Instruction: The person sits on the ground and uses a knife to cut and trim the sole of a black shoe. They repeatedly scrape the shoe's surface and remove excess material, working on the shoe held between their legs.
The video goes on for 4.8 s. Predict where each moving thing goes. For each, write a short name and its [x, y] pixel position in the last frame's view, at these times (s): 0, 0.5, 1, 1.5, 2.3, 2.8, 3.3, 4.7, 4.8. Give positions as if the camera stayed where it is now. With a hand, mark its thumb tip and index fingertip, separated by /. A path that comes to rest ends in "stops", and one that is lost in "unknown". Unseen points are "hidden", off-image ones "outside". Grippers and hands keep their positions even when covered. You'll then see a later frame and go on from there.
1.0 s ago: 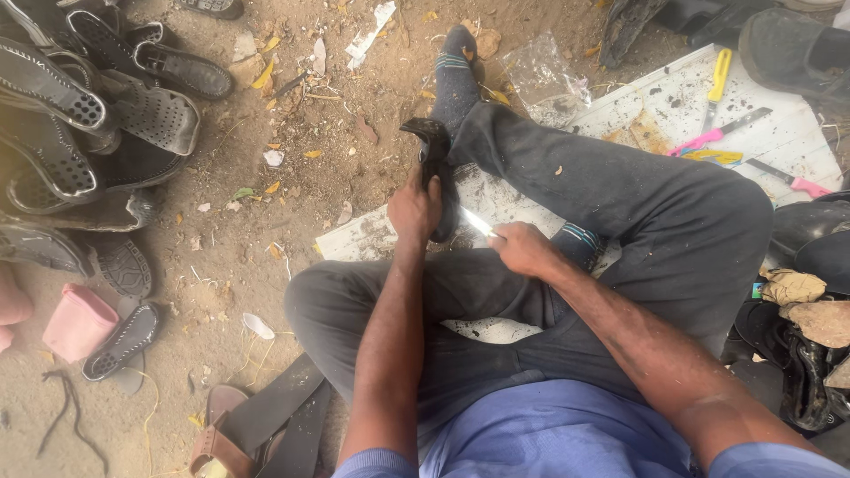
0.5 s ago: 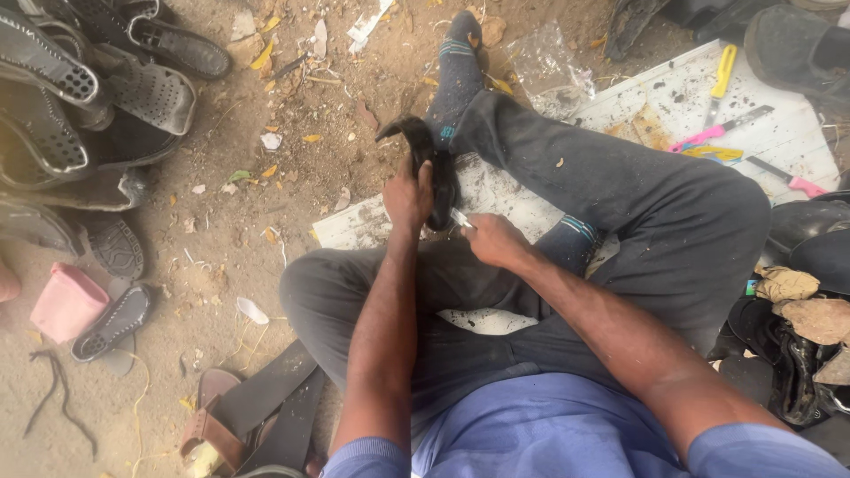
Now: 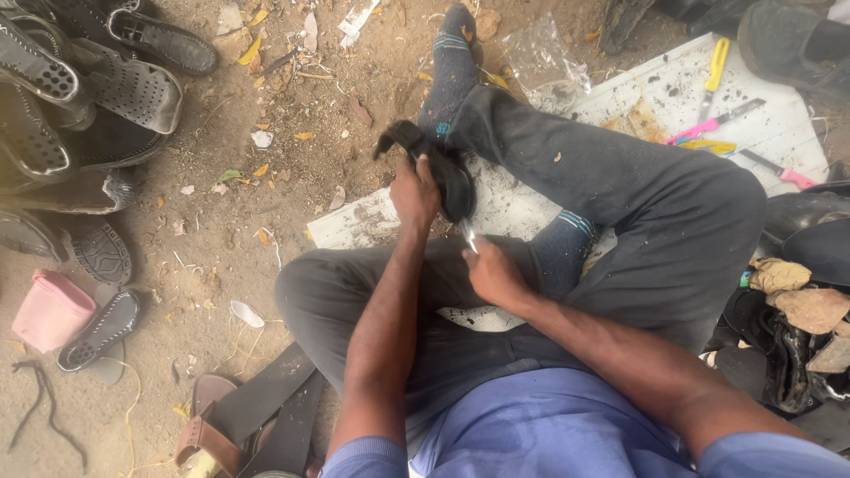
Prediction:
black shoe upper: [433, 162] [442, 168] [431, 181] [404, 190] [401, 190] [402, 204] [414, 230] [420, 248] [441, 265]
knife with pale handle: [470, 238] [471, 235] [464, 238] [471, 197] [436, 184] [432, 188] [443, 205] [485, 237] [495, 251]
left hand: [422, 160]/[420, 163] [427, 164]/[428, 167] [435, 169]/[410, 179] [415, 193]/[412, 170] [421, 191]/[417, 193] [421, 200]/[416, 198] [421, 216]/[416, 214] [447, 276]/[451, 262] [453, 295]/[457, 279]
right hand: [467, 256]/[471, 255] [462, 244]/[467, 245] [465, 254]/[468, 233] [480, 218]/[480, 192] [451, 197]/[447, 180] [448, 205]/[446, 195] [461, 218]/[459, 205] [491, 236]/[483, 223] [509, 259]/[500, 247]

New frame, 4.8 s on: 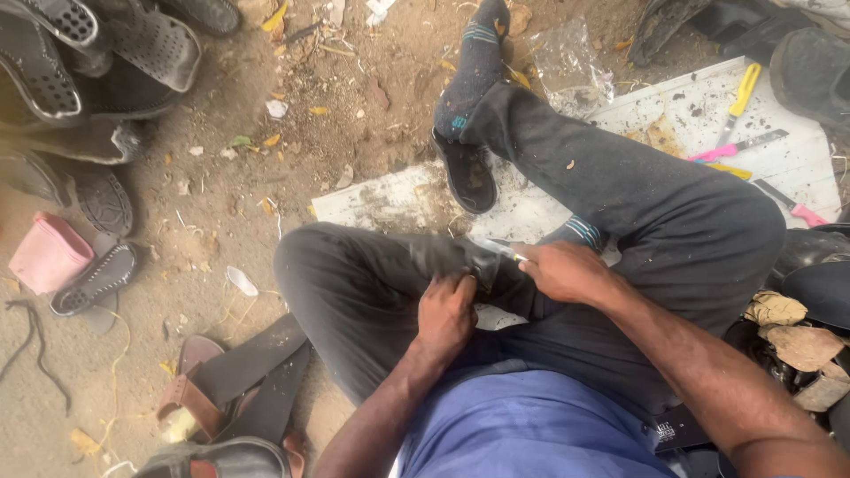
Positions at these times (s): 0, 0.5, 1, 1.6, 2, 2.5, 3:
black shoe upper: [452, 260] [385, 135] [427, 151] [352, 120] [604, 76] hidden hidden
black shoe sole: [466, 173] [466, 173] [466, 173] [466, 173] [453, 178] [440, 183] [216, 76]
knife with pale handle: [507, 251] [486, 209] [485, 205] [475, 210] [486, 230] [477, 211] [628, 74]
left hand: [461, 292]/[467, 276] [400, 160]/[393, 155] [431, 174]/[436, 145] [344, 116]/[357, 122] [560, 140]/[595, 109] [434, 207]/[423, 211] [175, 112]/[192, 92]
right hand: [521, 260]/[513, 248] [499, 223]/[497, 217] [490, 214]/[487, 198] [501, 228]/[496, 217] [499, 231]/[497, 226] [492, 227]/[491, 223] [605, 101]/[603, 109]

